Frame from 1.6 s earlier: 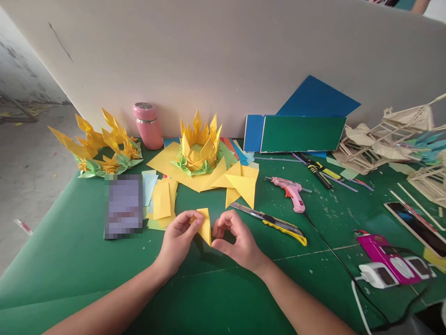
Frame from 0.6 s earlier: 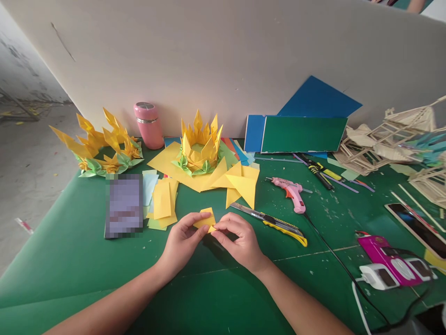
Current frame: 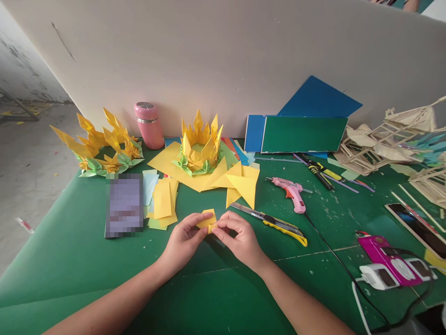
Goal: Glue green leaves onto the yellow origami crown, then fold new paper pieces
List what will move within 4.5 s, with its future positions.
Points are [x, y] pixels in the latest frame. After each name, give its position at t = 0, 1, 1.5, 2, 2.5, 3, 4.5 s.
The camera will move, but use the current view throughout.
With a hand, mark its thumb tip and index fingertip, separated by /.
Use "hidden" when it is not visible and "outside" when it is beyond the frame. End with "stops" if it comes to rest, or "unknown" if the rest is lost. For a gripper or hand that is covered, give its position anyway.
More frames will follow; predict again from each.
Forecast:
right hand: [213, 228]/[213, 235] [213, 227]/[214, 232] [214, 227]/[213, 233] [212, 227]/[212, 234] [214, 225]/[213, 230] [216, 222]/[218, 231] [213, 226]/[226, 240]

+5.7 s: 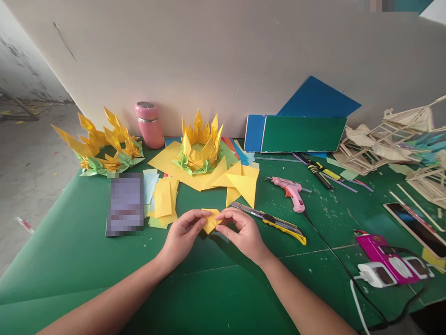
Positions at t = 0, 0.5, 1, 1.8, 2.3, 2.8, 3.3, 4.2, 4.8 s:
small folded yellow paper: [210, 221] [210, 221] [213, 225] [209, 229] [208, 230] [209, 226] [215, 216] [215, 225] [213, 225]
left hand: [208, 219]/[210, 217] [207, 221]/[212, 218] [208, 224]/[215, 222] [211, 226]/[204, 226] [214, 225]/[202, 214] [213, 224]/[201, 217] [213, 224]/[203, 213] [216, 228]/[210, 222] [214, 227]/[212, 216]
right hand: [215, 225]/[216, 222] [217, 226]/[216, 222] [220, 218]/[220, 222] [216, 223]/[220, 225] [215, 223]/[218, 224] [217, 227]/[218, 220] [221, 219]/[229, 213] [216, 223]/[215, 228] [215, 223]/[216, 228]

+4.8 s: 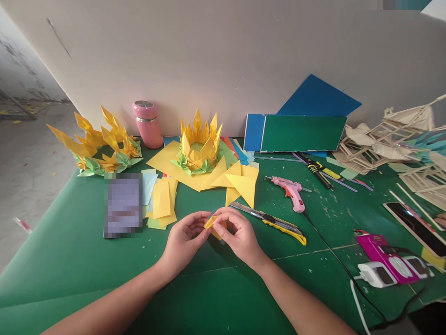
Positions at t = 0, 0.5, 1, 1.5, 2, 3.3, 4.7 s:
left hand: [213, 228]/[211, 217] [213, 229]/[211, 224] [213, 228]/[211, 226] [215, 229]/[213, 225] [211, 223]/[209, 216] [212, 226]/[202, 232] [214, 224]/[210, 224]
right hand: [215, 223]/[215, 229] [215, 224]/[216, 229] [215, 224]/[218, 227] [215, 225]/[219, 222] [215, 225]/[217, 213] [214, 228]/[217, 206] [217, 224]/[217, 229]

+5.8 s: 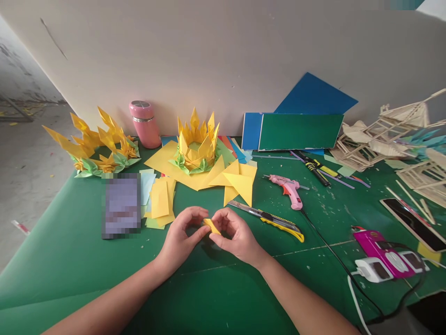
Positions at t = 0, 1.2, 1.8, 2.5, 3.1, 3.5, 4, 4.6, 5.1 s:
left hand: [210, 226]/[206, 222] [207, 217]/[205, 217] [208, 218]/[205, 218] [214, 228]/[208, 222] [213, 224]/[205, 220] [211, 222]/[204, 217] [210, 221]/[202, 215] [211, 224]/[206, 208] [206, 218]/[203, 211]
right hand: [210, 236]/[214, 224] [215, 223]/[209, 220] [213, 223]/[211, 226] [215, 221]/[218, 227] [211, 222]/[214, 222] [216, 225]/[217, 224] [217, 226]/[203, 234] [213, 230]/[205, 231] [214, 227]/[208, 225]

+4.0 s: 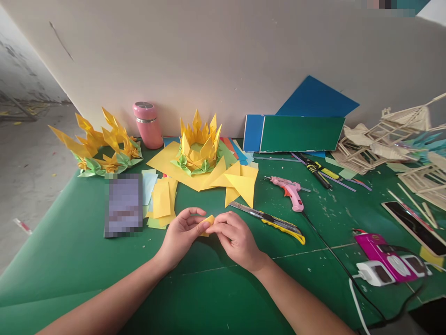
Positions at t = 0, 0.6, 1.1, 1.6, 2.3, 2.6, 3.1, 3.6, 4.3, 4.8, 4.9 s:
left hand: [211, 221]/[204, 215] [213, 225]/[208, 208] [208, 218]/[204, 211] [210, 219]/[204, 217] [218, 234]/[213, 223] [212, 221]/[213, 219] [219, 239]/[217, 219] [216, 235]/[218, 221] [212, 234]/[222, 222] stops
right hand: [218, 226]/[205, 234] [214, 231]/[206, 231] [216, 227]/[210, 225] [213, 233]/[212, 230] [216, 227]/[215, 233] [212, 233]/[211, 227] [216, 232]/[215, 228] [218, 232]/[217, 236] [210, 230]/[217, 234] stops

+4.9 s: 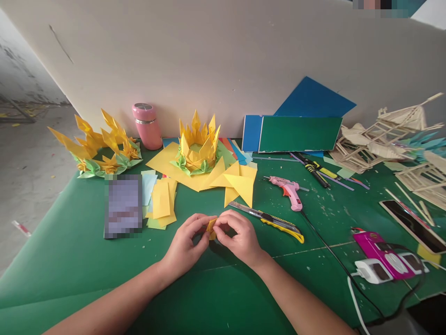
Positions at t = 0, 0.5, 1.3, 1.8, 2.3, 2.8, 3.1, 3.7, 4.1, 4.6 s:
left hand: [209, 231]/[221, 223] [209, 231]/[221, 222] [214, 229]/[216, 226] [213, 225]/[214, 227] [208, 220]/[209, 222] [213, 226]/[206, 226] [206, 218]/[199, 216] [207, 221]/[198, 218] [205, 222]/[199, 225] [211, 231]/[206, 231]
right hand: [217, 225]/[216, 231] [213, 229]/[217, 231] [215, 224]/[217, 230] [214, 223]/[216, 228] [207, 234]/[212, 229] [215, 227]/[222, 234] [211, 232]/[214, 221] [213, 223]/[216, 225] [213, 231]/[218, 233] [208, 241]/[216, 232]

